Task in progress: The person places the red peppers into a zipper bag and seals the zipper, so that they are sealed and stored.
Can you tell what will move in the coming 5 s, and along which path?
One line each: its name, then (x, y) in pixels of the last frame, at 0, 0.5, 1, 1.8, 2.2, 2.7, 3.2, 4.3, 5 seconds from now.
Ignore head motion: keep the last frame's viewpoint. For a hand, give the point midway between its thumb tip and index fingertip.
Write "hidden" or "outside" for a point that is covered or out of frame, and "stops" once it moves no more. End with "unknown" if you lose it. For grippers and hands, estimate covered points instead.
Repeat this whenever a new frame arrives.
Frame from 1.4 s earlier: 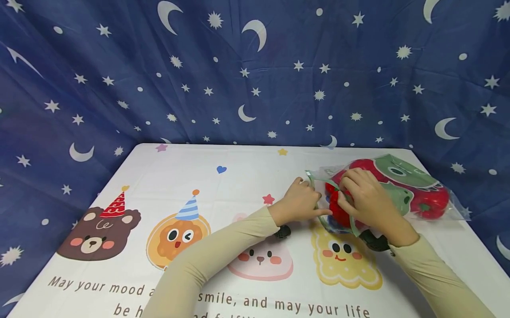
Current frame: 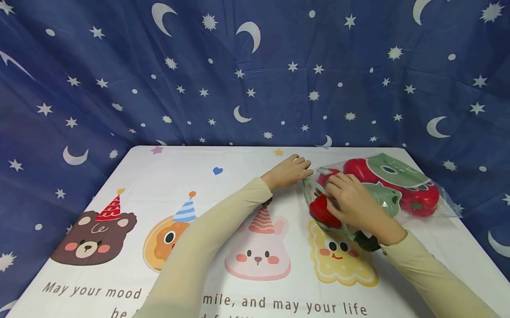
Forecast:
clear zipper bag with green print holding red peppers: (376, 193) (369, 192) (357, 189) (337, 185) (345, 166) (334, 183) (338, 185) (335, 196) (337, 193)
left hand: (304, 174) (299, 174) (293, 170) (296, 150) (298, 132) (293, 147) (288, 155) (282, 169) (284, 172)
right hand: (328, 198) (329, 195) (324, 195) (349, 185) (373, 159) (343, 189) (330, 217) (306, 182) (293, 183)

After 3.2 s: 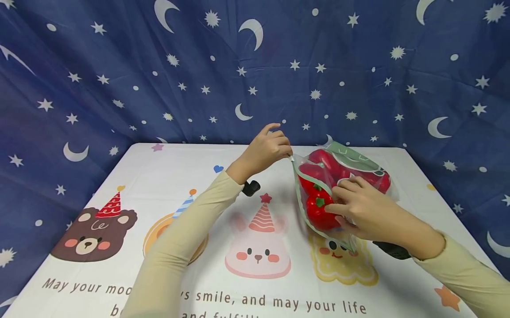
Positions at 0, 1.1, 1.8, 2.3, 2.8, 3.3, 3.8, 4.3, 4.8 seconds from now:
clear zipper bag with green print holding red peppers: (339, 184) (337, 195) (339, 192) (341, 194) (340, 188) (339, 183) (336, 180) (324, 176) (320, 176)
left hand: (290, 154) (284, 167) (285, 170) (289, 173) (278, 163) (282, 171) (277, 167) (266, 161) (272, 165)
right hand: (331, 216) (308, 181) (295, 182) (293, 179) (300, 189) (304, 196) (306, 205) (304, 207) (293, 205)

